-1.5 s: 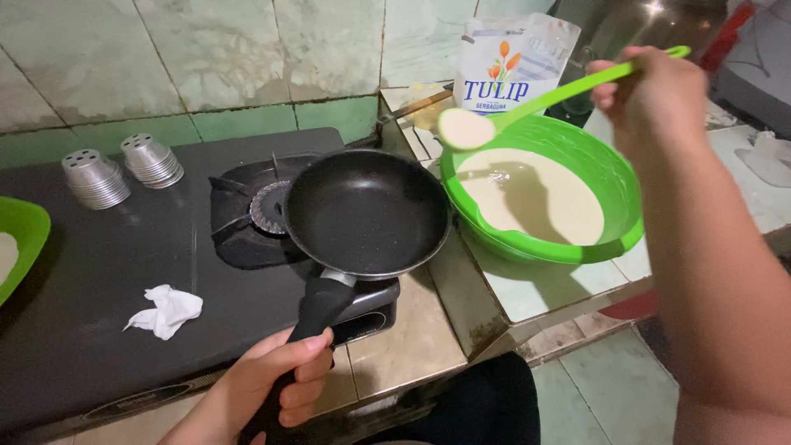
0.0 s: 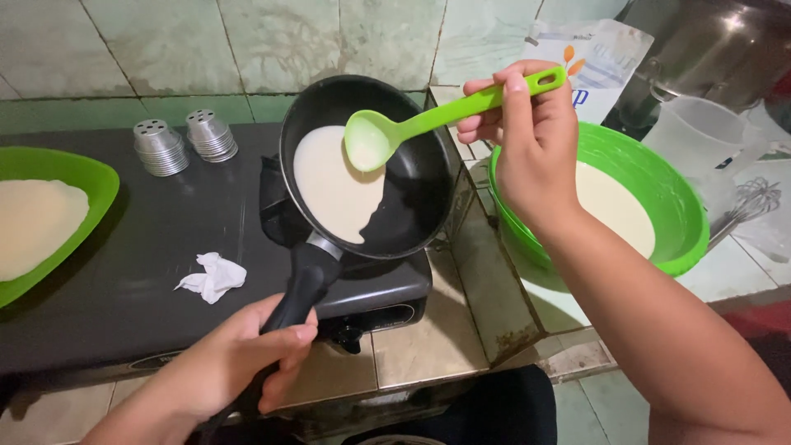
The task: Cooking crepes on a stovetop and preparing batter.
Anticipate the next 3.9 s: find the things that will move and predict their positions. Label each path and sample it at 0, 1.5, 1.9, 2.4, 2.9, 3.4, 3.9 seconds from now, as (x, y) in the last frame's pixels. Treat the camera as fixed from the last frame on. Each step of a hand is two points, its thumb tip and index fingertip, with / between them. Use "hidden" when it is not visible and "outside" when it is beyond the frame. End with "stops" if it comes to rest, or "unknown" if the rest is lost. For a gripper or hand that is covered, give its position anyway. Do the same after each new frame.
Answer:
black frying pan: (367, 171) (374, 170) (371, 173) (366, 161) (364, 133) (357, 70) (335, 38)
green plastic ladle: (426, 120) (425, 122) (420, 106) (408, 82) (414, 60) outside outside
left hand: (312, 329)/(309, 336) (372, 262)/(366, 286) (378, 276)/(378, 295) (371, 301)/(376, 295) (369, 292)/(377, 282) (372, 276)/(378, 264) (348, 266)/(350, 257)
right hand: (518, 78)/(506, 75) (447, 136)/(442, 120) (451, 101)/(451, 97) (461, 56)/(459, 57) (485, 32)/(480, 31) outside outside

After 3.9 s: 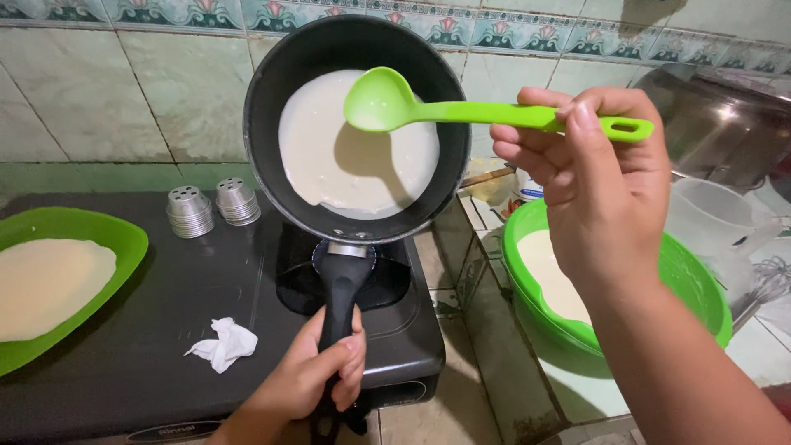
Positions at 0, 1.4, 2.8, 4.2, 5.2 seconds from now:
black frying pan: (357, 133) (390, 223) (349, 239) (339, 243) (334, 245)
green plastic ladle: (460, 112) (458, 222) (683, 293) (613, 314) (581, 297)
left hand: (354, 342)/(357, 332) (321, 314)/(296, 335) (323, 339)/(327, 345) (324, 333)/(352, 335) (160, 352)/(174, 338)
right hand: (585, 115)/(579, 115) (517, 222)/(504, 222) outside/(787, 319) (624, 350)/(631, 343) (411, 337)/(409, 321)

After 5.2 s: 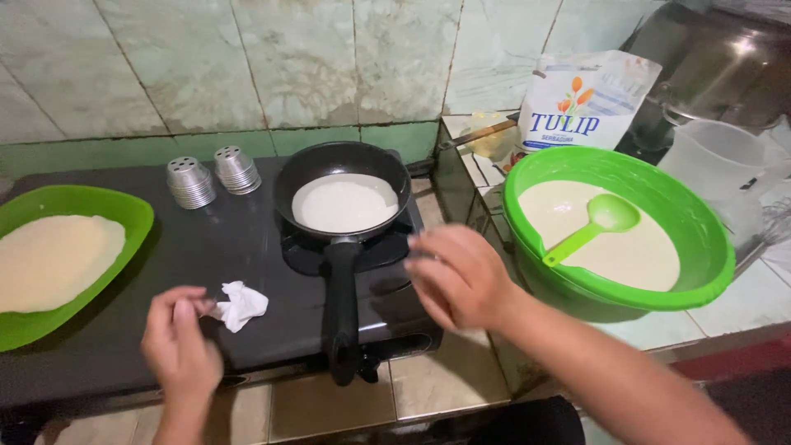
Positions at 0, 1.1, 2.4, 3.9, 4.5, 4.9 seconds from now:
left hand: (187, 302)/(198, 290) (246, 263)/(237, 230) (229, 257)/(236, 246) (231, 265)/(239, 258) (226, 258)/(222, 252) (227, 254)/(233, 273)
right hand: (422, 275)/(419, 257) (397, 243)/(406, 205) (419, 209)/(409, 189) (409, 221)/(402, 211) (404, 228)/(401, 219) (414, 225)/(395, 218)

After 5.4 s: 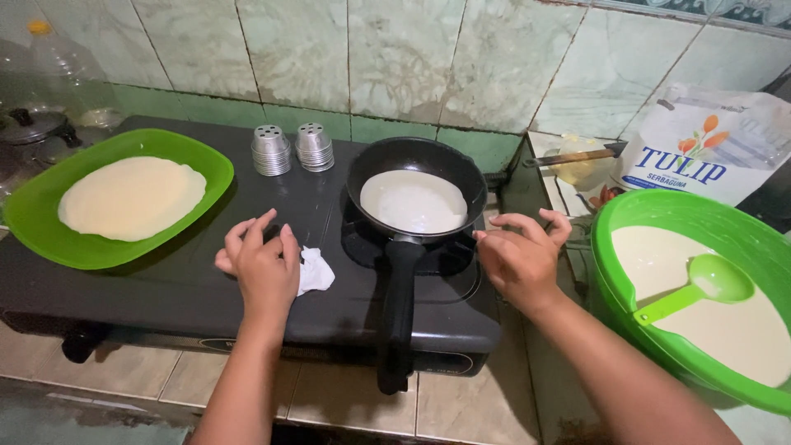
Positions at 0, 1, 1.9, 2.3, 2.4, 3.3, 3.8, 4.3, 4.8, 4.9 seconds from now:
crumpled white tissue: (314, 272) (348, 287) (428, 311) (426, 307) (429, 303) (437, 288) stops
green square plate: (120, 198) (120, 198) (120, 198) (120, 198) (120, 198) (115, 200) (116, 203) (213, 284) (224, 303) (229, 304)
cooked pale crepe: (132, 198) (132, 198) (132, 198) (132, 198) (132, 198) (123, 200) (120, 205) (205, 290) (217, 305) (221, 307)
left hand: (290, 232)/(290, 243) (342, 277)/(322, 283) (422, 315)/(421, 301) (427, 320)/(421, 299) (423, 321)/(419, 303) (95, 252)/(67, 267) (104, 254)/(90, 242) (136, 369)/(139, 333) (179, 385)/(175, 359) (185, 385)/(181, 358)
right hand: (477, 238)/(485, 243) (451, 317)/(460, 310) (441, 311)/(426, 299) (441, 315)/(441, 308) (446, 311)/(447, 306) (467, 259)/(491, 278) outside (250, 389)/(243, 377) (281, 302)/(292, 272) (283, 299)/(296, 269)

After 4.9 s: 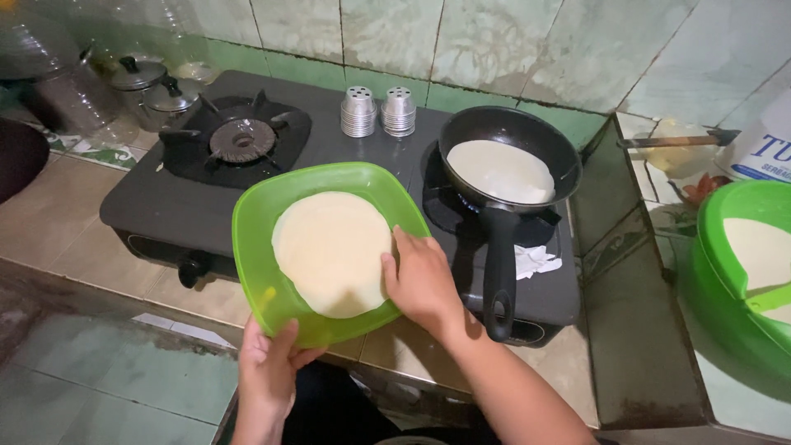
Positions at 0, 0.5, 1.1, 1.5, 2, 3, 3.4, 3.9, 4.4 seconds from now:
cooked pale crepe: (332, 253) (338, 256) (342, 257) (343, 256) (352, 259) (352, 260) (352, 262) (346, 263) (341, 261)
left hand: (291, 321)/(285, 297) (307, 327)/(300, 307) (304, 333)/(298, 311) (255, 332)/(222, 311) (319, 242)/(321, 219) (366, 223)/(368, 201) (376, 224)/(373, 218) (358, 230)/(357, 220) (327, 215)/(331, 218)
right hand: (385, 254)/(396, 228) (390, 246)/(395, 222) (388, 233)/(390, 214) (396, 228)/(398, 212) (422, 261)/(419, 257) (399, 225)/(404, 228) (393, 227)/(400, 224) (387, 243)/(391, 242) (380, 240)/(377, 247)

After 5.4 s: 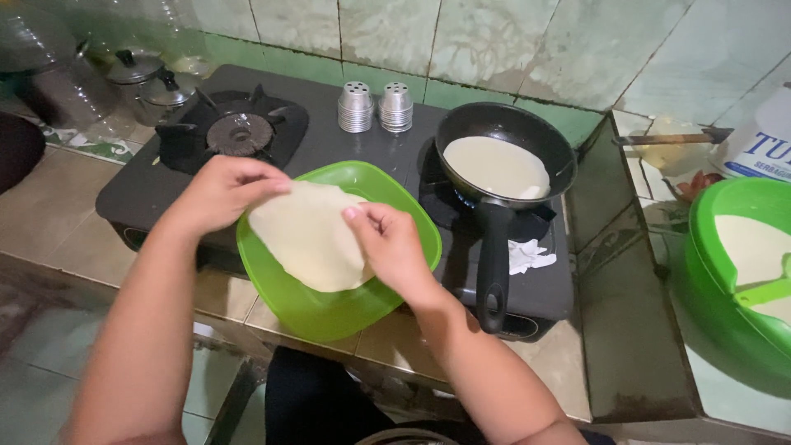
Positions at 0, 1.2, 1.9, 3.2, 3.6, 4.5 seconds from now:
green square plate: (337, 250) (337, 250) (337, 250) (335, 247) (333, 251) (256, 209)
cooked pale crepe: (309, 234) (336, 241) (338, 238) (336, 239) (333, 244) (258, 200)
left hand: (282, 187)/(287, 187) (342, 195)/(340, 187) (309, 212)/(321, 205) (238, 278)/(259, 291) (292, 303)/(305, 313) (232, 287)/(247, 286)
right hand: (348, 214)/(342, 219) (390, 216)/(391, 206) (386, 222)/(386, 219) (353, 275)/(349, 262) (425, 403)/(429, 391) (559, 282)/(565, 266)

